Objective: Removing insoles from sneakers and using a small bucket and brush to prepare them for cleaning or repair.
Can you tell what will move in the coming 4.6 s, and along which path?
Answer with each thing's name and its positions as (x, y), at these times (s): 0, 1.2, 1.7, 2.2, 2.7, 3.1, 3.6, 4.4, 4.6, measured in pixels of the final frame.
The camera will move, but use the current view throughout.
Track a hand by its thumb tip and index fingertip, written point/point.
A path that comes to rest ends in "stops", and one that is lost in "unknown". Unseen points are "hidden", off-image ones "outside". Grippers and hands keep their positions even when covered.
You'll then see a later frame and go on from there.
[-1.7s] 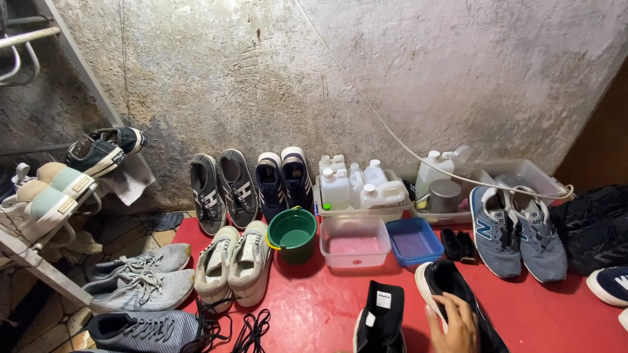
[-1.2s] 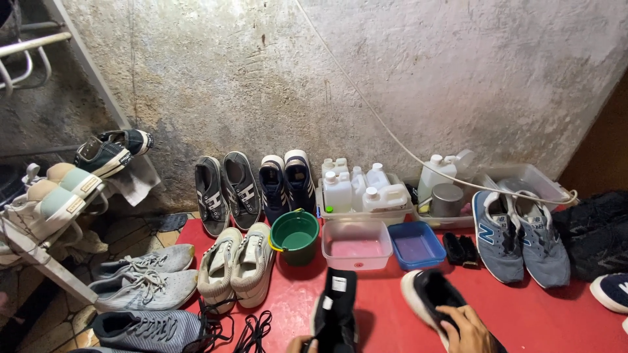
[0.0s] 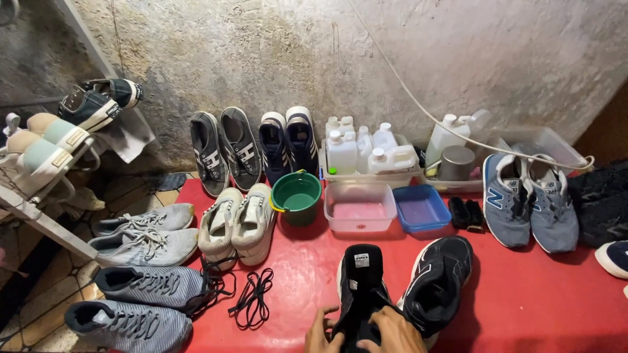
black sneaker with white sole: (363, 297) (364, 297) (364, 297) (365, 293) (355, 282) (332, 298) (316, 282) (312, 293) (312, 293)
black sneaker with white sole: (437, 286) (437, 286) (437, 286) (437, 286) (437, 286) (432, 289) (408, 289) stops
left hand: (341, 334)/(339, 309) (343, 338)/(342, 307) (340, 340)/(344, 322) (336, 327)/(345, 341) (355, 338)/(343, 313) (318, 322)/(318, 321) (354, 314)/(343, 285) (402, 326)/(387, 281) (401, 340)/(407, 332)
right hand: (358, 345)/(371, 323) (360, 343)/(366, 334) (365, 341)/(373, 340) (364, 332)/(368, 332) (340, 312)/(342, 311) (410, 331)/(419, 315) (414, 313)/(414, 308) (411, 323)/(415, 309) (411, 331)/(416, 302)

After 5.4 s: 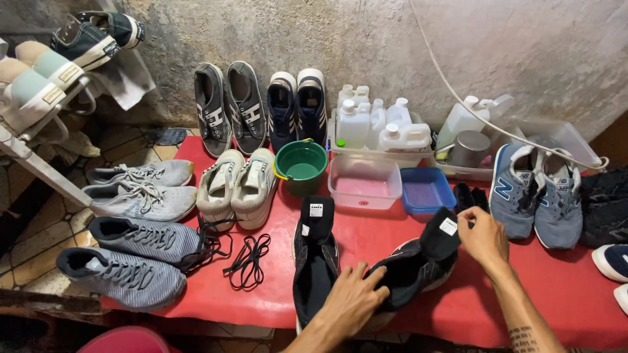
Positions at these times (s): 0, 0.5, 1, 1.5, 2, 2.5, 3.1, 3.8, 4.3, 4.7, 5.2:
black sneaker with white sole: (412, 270) (403, 263) (408, 281) (405, 278) (406, 289) (405, 293) (405, 292) (403, 288) (399, 288) (402, 285) (404, 284)
left hand: (373, 299)/(383, 293) (356, 303)/(374, 263) (370, 237)/(378, 226) (362, 245)/(379, 225) (366, 247)/(381, 231) (366, 254)/(374, 247) (367, 253)/(367, 261) (367, 253)/(364, 258) (367, 252)/(366, 255) (359, 255)/(377, 228) (371, 250)/(379, 223)
right hand: (464, 220)/(460, 220) (399, 270)/(412, 276) (379, 252)/(381, 244) (376, 256)/(377, 246) (376, 264)/(372, 249) (376, 258)/(378, 249) (374, 262)/(382, 258) (385, 256)/(390, 259) (375, 254)/(381, 248) (383, 258)/(387, 258) (407, 255)/(420, 263)

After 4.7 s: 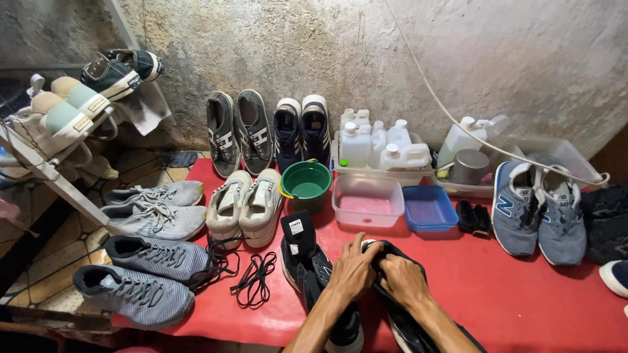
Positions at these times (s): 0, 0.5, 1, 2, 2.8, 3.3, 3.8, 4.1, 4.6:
black sneaker with white sole: (407, 304) (409, 302) (405, 311) (412, 307) (417, 298) (415, 300) (427, 291) (428, 283) (428, 291)
black insole: hidden (413, 260) (393, 249) (409, 259) (466, 286) (491, 298) stops
left hand: (364, 273)/(380, 246) (375, 268)/(382, 240) (390, 285)/(392, 253) (374, 264)/(368, 263) (384, 304)/(397, 283) (380, 292)/(384, 294) (449, 316)/(447, 323) (437, 315)/(431, 326) (317, 300)/(291, 259)
right hand: (388, 277)/(392, 276) (410, 272)/(423, 280) (388, 261)/(403, 273) (496, 234)/(435, 255) unknown

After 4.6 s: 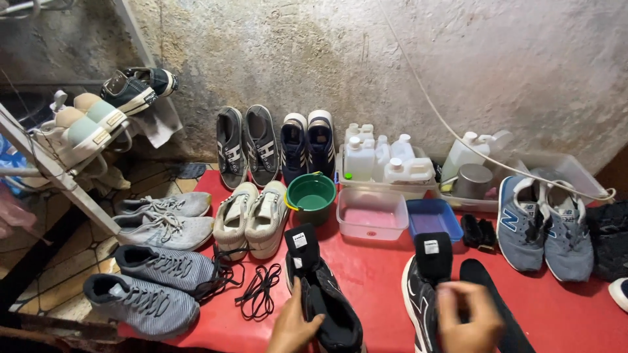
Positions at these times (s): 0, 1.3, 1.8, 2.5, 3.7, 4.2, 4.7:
black sneaker with white sole: (322, 296) (349, 294) (347, 295) (344, 288) (354, 279) (353, 292) (354, 292)
black insole: hidden hidden hidden (342, 282) (357, 299) (437, 306) (502, 312)
left hand: (320, 313)/(294, 272) (326, 301)/(334, 296) (328, 305)/(338, 306) (344, 315)/(345, 327) (339, 309)/(345, 291) (338, 311)/(349, 293) (337, 316)/(349, 290)
right hand: (443, 292)/(442, 287) (342, 300)/(353, 301) (346, 300)/(356, 305) (345, 294)/(350, 299) (352, 328)/(365, 322) unknown

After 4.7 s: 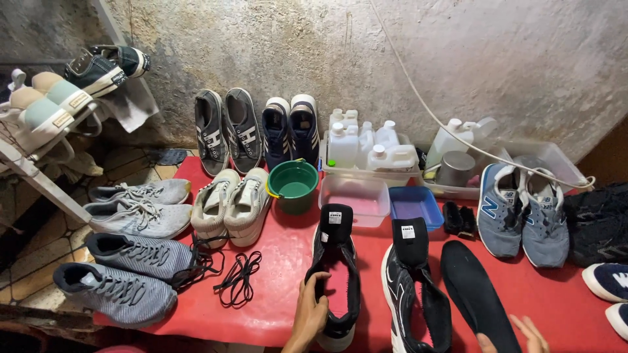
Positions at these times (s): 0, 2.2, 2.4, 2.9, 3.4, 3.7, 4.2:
black sneaker with white sole: (335, 278) (295, 273) stops
black sneaker with white sole: (416, 291) (416, 291) (401, 285) (411, 283) (411, 287) (411, 292) (409, 286)
right hand: (485, 328)/(514, 317) (333, 286)/(332, 282) (380, 246)/(388, 226) (414, 252)/(415, 246) (435, 275)/(408, 264) (441, 307)/(411, 288) (430, 320)/(407, 306)

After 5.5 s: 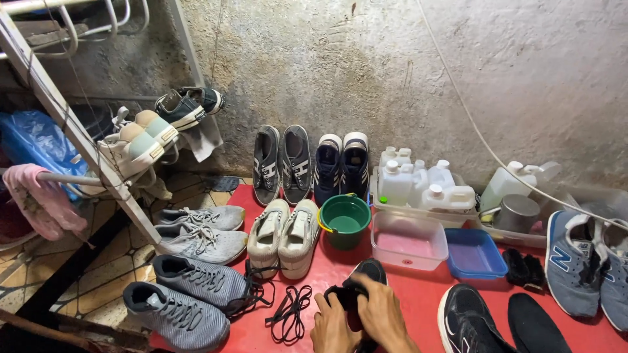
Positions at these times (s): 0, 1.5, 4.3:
black sneaker with white sole: (357, 299) (367, 310) (318, 302)
black sneaker with white sole: (473, 326) (476, 337) (404, 337)
left hand: (366, 327)/(337, 303) outside/(357, 316) outside/(390, 307)
right hand: (369, 298)/(353, 272) outside/(503, 333) unknown

